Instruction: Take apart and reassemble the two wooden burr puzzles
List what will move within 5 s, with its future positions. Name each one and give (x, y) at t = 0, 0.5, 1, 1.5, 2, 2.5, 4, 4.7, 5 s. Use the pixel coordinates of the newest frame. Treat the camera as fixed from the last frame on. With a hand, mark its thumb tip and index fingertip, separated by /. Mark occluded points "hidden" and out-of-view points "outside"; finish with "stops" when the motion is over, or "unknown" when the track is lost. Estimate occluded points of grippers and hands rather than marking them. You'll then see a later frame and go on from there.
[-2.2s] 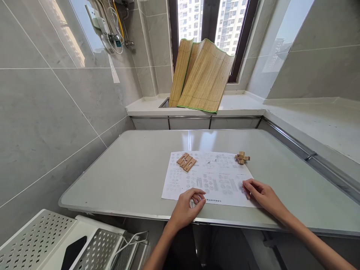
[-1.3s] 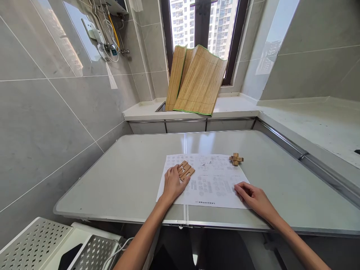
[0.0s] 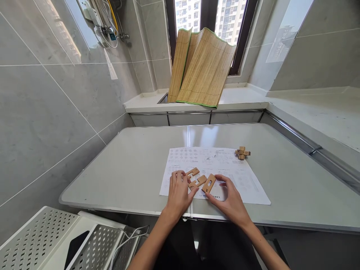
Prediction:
brown wooden puzzle piece with closed slot: (209, 184) (212, 185) (206, 192) (205, 198) (206, 200) (206, 202) (196, 203) (196, 203) (193, 197)
brown notched wooden puzzle piece: (198, 182) (203, 185) (195, 193) (194, 197) (194, 199) (195, 200) (200, 201) (199, 202) (195, 196)
left hand: (197, 188)/(191, 184) (196, 185)/(198, 189) (188, 186)/(192, 189) (189, 188)/(192, 192) (189, 189)/(192, 194) (190, 192)/(193, 195) (192, 193)/(195, 196) (192, 194)/(195, 197) (186, 191)/(191, 193)
right hand: (208, 193)/(216, 177) (213, 196)/(217, 177) (209, 206)/(211, 181) (213, 213)/(209, 183) (213, 216)/(209, 184) (215, 215)/(205, 185) (207, 214)/(196, 185) (206, 214)/(195, 186) (212, 204)/(207, 177)

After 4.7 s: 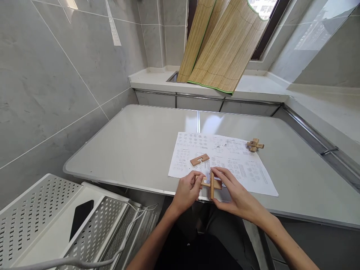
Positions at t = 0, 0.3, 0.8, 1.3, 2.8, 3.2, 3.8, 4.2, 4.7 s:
brown wooden puzzle piece with closed slot: (212, 185) (209, 179) (203, 168) (210, 174) (214, 180) (215, 180) (220, 176) (258, 164) (264, 156)
brown notched wooden puzzle piece: (215, 184) (212, 178) (202, 168) (213, 173) (209, 180) (210, 180) (224, 182) (258, 165) (261, 157)
brown notched wooden puzzle piece: (200, 160) (200, 160) (197, 158) (213, 148) (214, 187) (215, 188) (215, 183) (255, 162) (260, 156)
left hand: (204, 176)/(205, 180) (199, 173)/(201, 175) (193, 170)/(195, 168) (199, 174)/(199, 172) (203, 177)/(203, 177) (205, 178)/(203, 177) (204, 177)/(201, 167) (204, 178)/(204, 173) (204, 178)/(204, 174)
right hand: (216, 196)/(210, 169) (222, 188)/(220, 162) (206, 161)/(200, 158) (221, 149)/(218, 149) (208, 172)/(208, 178) (209, 172)/(209, 177) (220, 167)/(217, 175) (267, 157)/(265, 162) (270, 155)/(272, 157)

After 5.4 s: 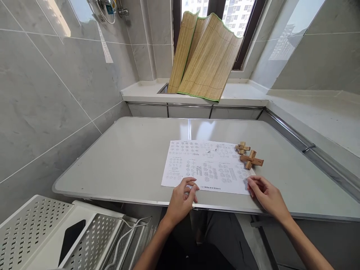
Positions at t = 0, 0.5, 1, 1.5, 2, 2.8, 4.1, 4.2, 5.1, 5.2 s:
pale notched wooden puzzle stick: (242, 148) (242, 148) (242, 148) (240, 148) (228, 143) (215, 184) (180, 155) (180, 154) hidden hidden
pale notched wooden puzzle stick: hidden hidden hidden hidden hidden hidden (210, 155) (209, 155) (192, 161) (192, 161)
pale notched wooden puzzle stick: hidden hidden hidden hidden hidden hidden (206, 157) (206, 157) (185, 159) (185, 159)
left hand: (197, 186)/(197, 182) (176, 174)/(177, 171) (173, 174)/(174, 174) (171, 175)/(172, 175) (170, 176)/(172, 176) (219, 197)/(214, 175) (184, 159)/(178, 150) (185, 160)/(179, 148) (184, 165)/(185, 163) (183, 165)/(183, 164)
right hand: (249, 180)/(248, 182) (248, 180)/(247, 183) (251, 175)/(249, 179) (246, 145)/(249, 147) (234, 145)/(233, 143) (228, 191)/(216, 196) (215, 161)/(209, 159) (215, 161)/(209, 159) (197, 169)/(193, 174) (194, 171)/(191, 176)

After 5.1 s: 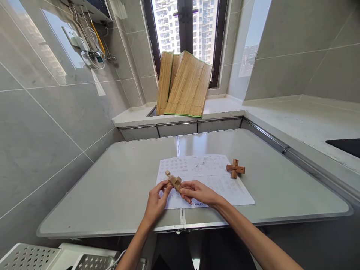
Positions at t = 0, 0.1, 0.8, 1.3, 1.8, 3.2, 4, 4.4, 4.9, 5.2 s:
brown wooden puzzle piece with closed slot: (235, 169) (235, 169) (235, 169) (235, 169) (235, 169) (231, 168) (189, 191) (192, 188) (191, 192) (191, 196)
brown notched wooden puzzle piece: (238, 170) (238, 170) (238, 170) (238, 170) (238, 170) (229, 168) (185, 194) (186, 192) (192, 192) (192, 194)
brown notched wooden puzzle piece: (234, 169) (234, 169) (234, 169) (234, 169) (234, 169) (231, 169) (189, 200) (190, 199) (191, 193) (190, 194)
pale notched wooden puzzle stick: (175, 182) (175, 182) (176, 173) (173, 175) (169, 169) stops
pale notched wooden puzzle stick: (170, 181) (170, 181) (162, 179) (166, 182) (164, 172) stops
left hand: (171, 186)/(173, 184) (170, 187)/(172, 185) (164, 180)/(161, 184) (175, 186)/(168, 170) (173, 172)/(167, 163) (177, 199)/(175, 206) (192, 210)/(183, 180) (195, 209)/(182, 179) (193, 207)/(187, 177) (195, 210)/(189, 181)
right hand: (180, 190)/(180, 195) (178, 192)/(178, 198) (179, 177)/(181, 177) (187, 189)/(183, 186) (233, 190)/(231, 192) (233, 166)/(235, 173) (195, 196)/(189, 196) (195, 194)/(190, 195) (199, 187)/(200, 194) (199, 188)/(202, 199)

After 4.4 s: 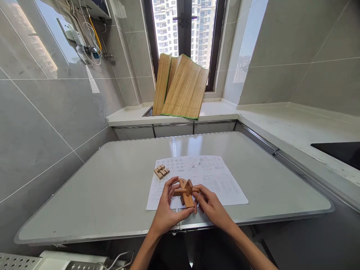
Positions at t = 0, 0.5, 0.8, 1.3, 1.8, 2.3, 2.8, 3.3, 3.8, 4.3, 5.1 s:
brown wooden puzzle piece with closed slot: (189, 187) (189, 191) (189, 195) (189, 191) (192, 181) (194, 185) (192, 188) (191, 190) (180, 201) (146, 191) (150, 191)
brown notched wooden puzzle piece: (183, 191) (189, 191) (189, 193) (193, 188) (195, 183) (197, 185) (196, 188) (194, 190) (183, 198) (185, 187) (158, 186)
brown notched wooden puzzle piece: (188, 198) (188, 192) (188, 193) (189, 188) (192, 194) (154, 188) (154, 183) (154, 184) (154, 185) stops
left hand: (192, 209)/(179, 179) (190, 207)/(185, 177) (193, 210)/(186, 180) (190, 205)/(189, 179) (193, 199)/(194, 196) (156, 182)/(149, 177) (154, 178)/(147, 173) (170, 186)/(167, 175) (186, 215)/(182, 183) (155, 197)/(144, 178) (159, 194)/(152, 180)
right hand: (193, 193)/(187, 194) (197, 186)/(197, 194) (197, 187)/(199, 198) (201, 183)/(202, 193) (204, 181)/(205, 190) (206, 185)/(205, 194) (204, 187)/(204, 196) (203, 188)/(203, 197) (194, 192)/(196, 203) (194, 185)/(196, 194) (161, 186)/(162, 189)

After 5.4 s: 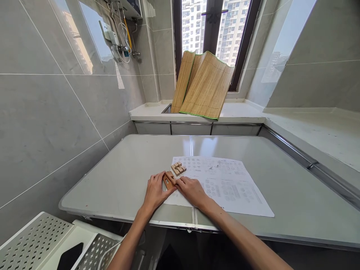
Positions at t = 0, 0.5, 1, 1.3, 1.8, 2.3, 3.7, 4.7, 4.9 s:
left hand: (175, 187)/(167, 172) (174, 188)/(166, 174) (175, 187)/(168, 174) (175, 188)/(169, 173) (174, 189)/(167, 173) (164, 186)/(157, 179) (166, 190)/(161, 197) (170, 185)/(167, 188) (181, 173)/(177, 167)
right hand: (178, 184)/(178, 186) (183, 183)/(183, 185) (182, 183)/(182, 181) (181, 184)/(182, 182) (182, 185)/(182, 183) (233, 200)/(230, 199) (238, 205)/(238, 215) stops

